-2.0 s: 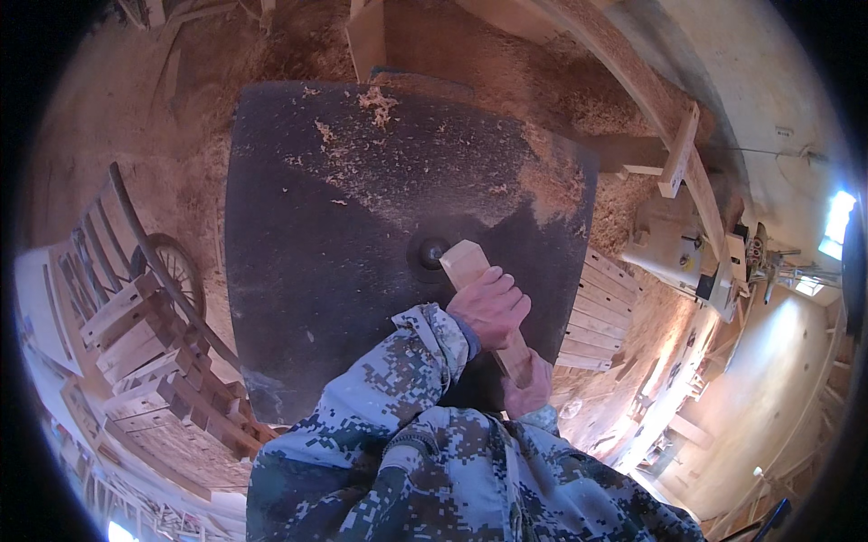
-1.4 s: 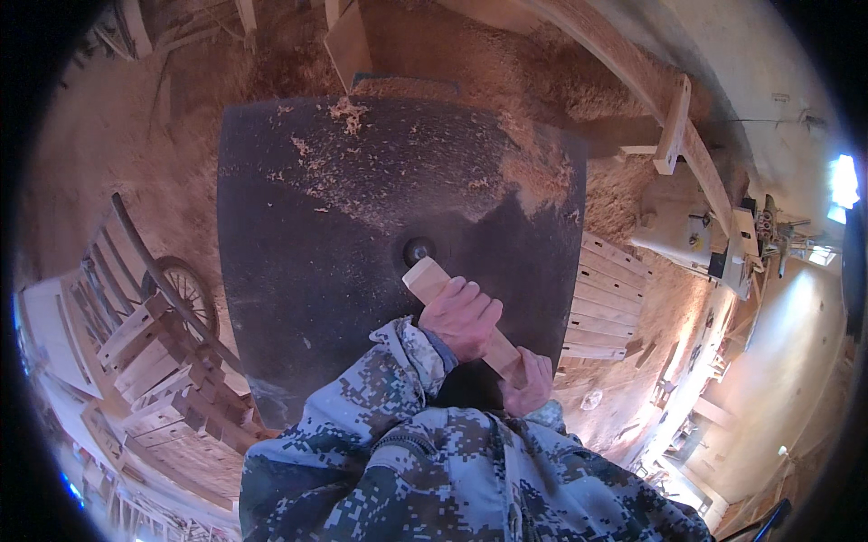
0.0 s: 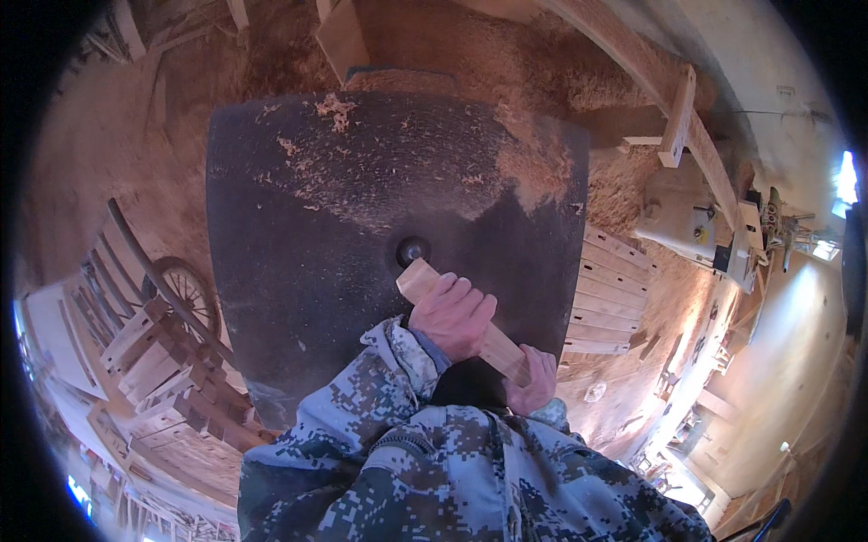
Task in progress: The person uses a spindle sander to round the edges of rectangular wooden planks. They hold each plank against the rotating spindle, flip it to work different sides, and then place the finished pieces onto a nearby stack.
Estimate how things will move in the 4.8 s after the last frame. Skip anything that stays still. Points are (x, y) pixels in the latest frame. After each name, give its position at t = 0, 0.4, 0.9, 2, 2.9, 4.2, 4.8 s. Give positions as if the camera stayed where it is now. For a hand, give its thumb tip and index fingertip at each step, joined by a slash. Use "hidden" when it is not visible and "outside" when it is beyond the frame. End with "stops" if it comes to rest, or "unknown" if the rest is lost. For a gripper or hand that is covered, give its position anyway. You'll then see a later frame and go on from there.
wooden plank with slots: (479, 333) (504, 317) (494, 317) (479, 351) (448, 312) (395, 331) (467, 355)
left hand: (481, 320)/(489, 301) (508, 315)/(519, 293) (506, 309)/(511, 295) (393, 289)/(364, 257) (315, 234)/(273, 207) (246, 269)/(246, 263) (373, 280)/(360, 265)
right hand: (507, 377)/(523, 346) (530, 372)/(548, 335) (515, 372)/(533, 339) (539, 411)/(558, 390) (523, 382)/(543, 350) (521, 361)/(523, 357) (563, 379)/(557, 380)

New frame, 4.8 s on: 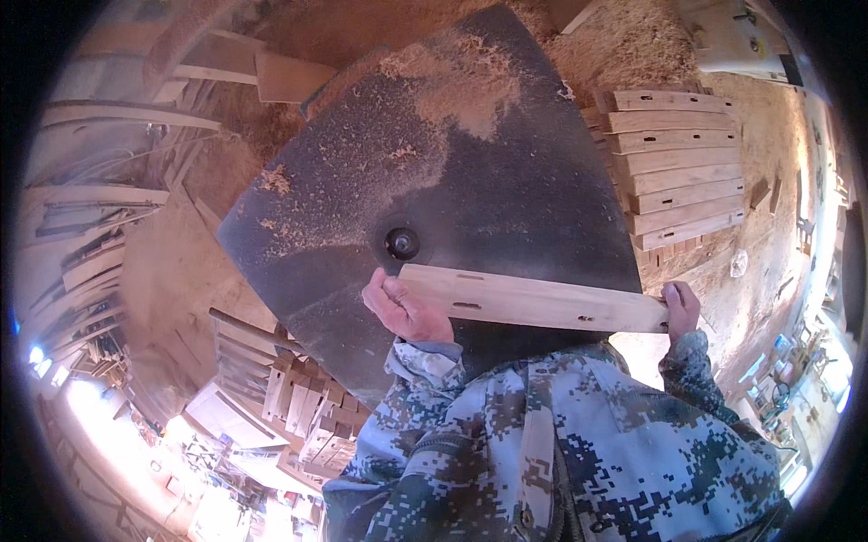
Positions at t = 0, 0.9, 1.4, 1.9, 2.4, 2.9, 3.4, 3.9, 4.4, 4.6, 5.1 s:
wooden plank with slots: (532, 302) (516, 289) (515, 268) (515, 254) (511, 255) (486, 265) (479, 264) (429, 272) (390, 301) (383, 311) (381, 323)
left hand: (386, 283)/(379, 270) (358, 279)/(345, 264) (346, 287)/(333, 277) (341, 298)/(332, 286) (341, 297)/(332, 286) (333, 282)/(322, 285) (321, 288)/(313, 290) (276, 317)/(270, 322) (267, 359)/(268, 359) (276, 374)/(276, 372) (288, 389)/(290, 383)
right hand: (670, 284)/(665, 285) (668, 271)/(662, 273) (671, 220)/(666, 219) (666, 186)/(662, 186) (661, 187)/(657, 186) (658, 196)/(656, 181) (659, 187)/(659, 164) (590, 178)/(580, 144) (489, 199)/(464, 149) (465, 206)/(432, 157) (441, 213)/(405, 169)

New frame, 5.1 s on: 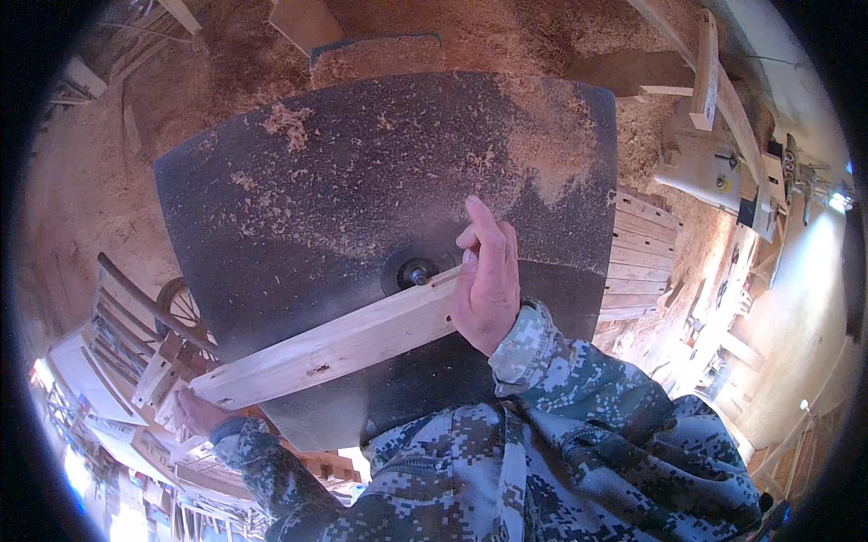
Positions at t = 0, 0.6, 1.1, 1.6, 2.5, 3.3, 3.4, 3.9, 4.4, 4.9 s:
wooden plank with slots: (334, 348) (324, 359) outside (508, 339) (462, 344) (465, 346) (467, 346) (452, 330) (436, 319) (433, 317)
left hand: (180, 390)/(180, 380) (162, 404)/(160, 384) unknown
right hand: (475, 256)/(473, 198) (482, 281)/(482, 243) (607, 475)/(692, 356) (579, 348)/(568, 328) (584, 359)/(583, 350) (580, 372)/(578, 363) (580, 373)/(579, 363) (591, 351)/(588, 340) (591, 323)/(588, 310) (593, 306)/(589, 293)

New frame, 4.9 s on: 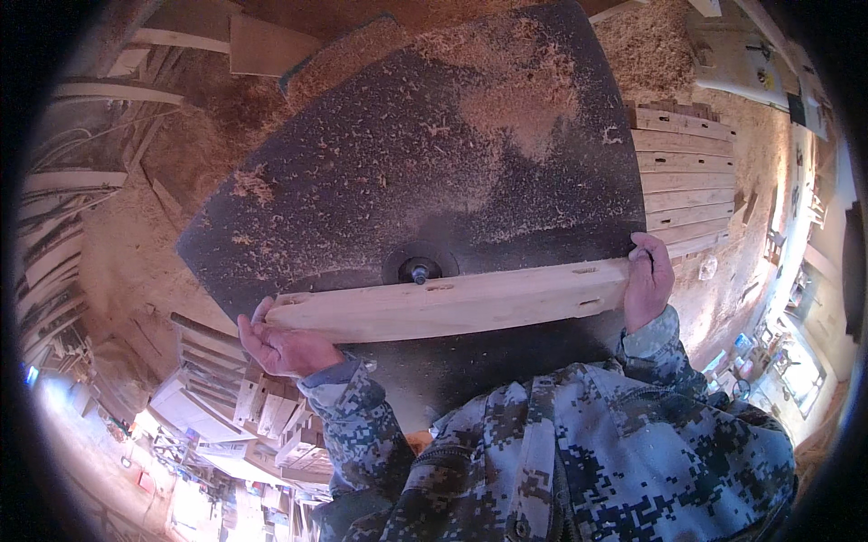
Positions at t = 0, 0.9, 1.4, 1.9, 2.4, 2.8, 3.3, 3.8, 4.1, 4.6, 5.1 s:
wooden plank with slots: (450, 305) (436, 306) (426, 307) (393, 321) (388, 327) (385, 337) (374, 345) (361, 357) (370, 359) (376, 332) (372, 338)
left hand: (251, 330)/(241, 313) (247, 314)/(242, 310) (239, 319)/(232, 318) (237, 364)/(231, 362) (243, 380)/(239, 377) (252, 392)/(248, 384) (256, 399)/(256, 389) (261, 412)/(257, 406) (261, 400)/(254, 398) (239, 367)/(248, 360) (241, 374)/(250, 370)
right hand: (641, 253)/(634, 238) (622, 245)/(617, 231) (617, 239)/(612, 223) (547, 232)/(544, 205) (522, 234)/(518, 202) (507, 248)/(503, 211) (485, 252)/(480, 212) (424, 304)/(407, 288) (451, 309)/(440, 304) (499, 246)/(497, 219) (493, 246)/(485, 214)

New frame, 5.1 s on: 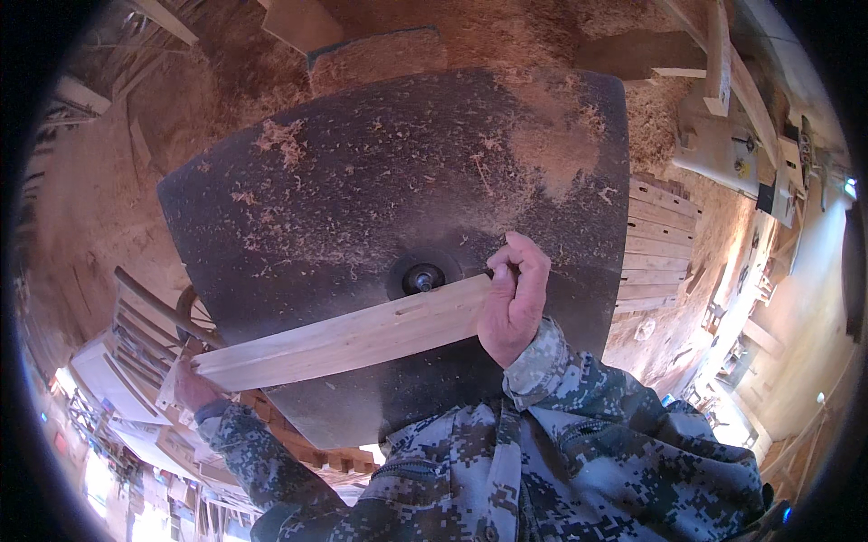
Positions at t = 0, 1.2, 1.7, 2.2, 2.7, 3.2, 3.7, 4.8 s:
wooden plank with slots: (347, 341) (287, 390) (285, 452) (370, 436) (492, 305) (481, 302) (480, 307) (456, 318)
left hand: (183, 354)/(192, 352) (191, 423)/(188, 404) (213, 503)/(194, 493) (246, 473)/(239, 422) (457, 382)/(453, 356) (486, 317)/(489, 298) (484, 308)/(479, 302) (463, 321)/(453, 321)
right hand: (503, 270)/(507, 239) (428, 372)/(404, 351) (403, 378)/(388, 366) (446, 432)/(434, 396) (508, 337)/(526, 312) (523, 348)/(540, 326) (513, 369)/(530, 342) (500, 376)/(517, 349)

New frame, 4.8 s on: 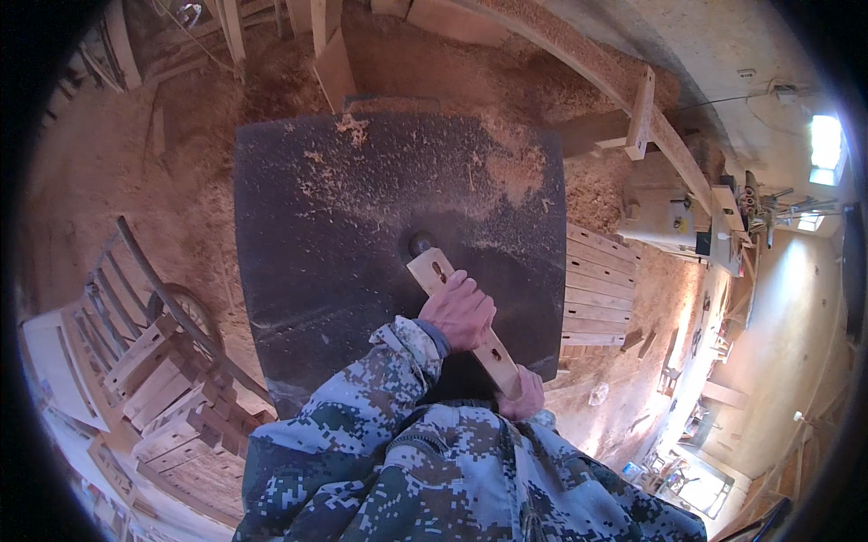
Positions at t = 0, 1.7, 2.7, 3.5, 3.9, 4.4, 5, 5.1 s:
wooden plank with slots: (471, 327) (473, 315) (500, 335) (542, 334) (584, 343) (576, 349) (589, 363) (589, 363)
left hand: (490, 312)/(482, 312) (493, 304)/(487, 303) (460, 333)/(475, 302) (415, 331)/(431, 301) (521, 366)/(523, 335) (488, 390)/(519, 359) (486, 412)/(513, 379) (485, 414)/(508, 379)
right hand: (499, 393)/(516, 364) (506, 378)/(514, 350) (528, 371)/(556, 347) (561, 342)/(569, 318) (538, 343)/(537, 327) (555, 350)/(560, 343) (560, 351)/(577, 332) (558, 350)/(575, 328)

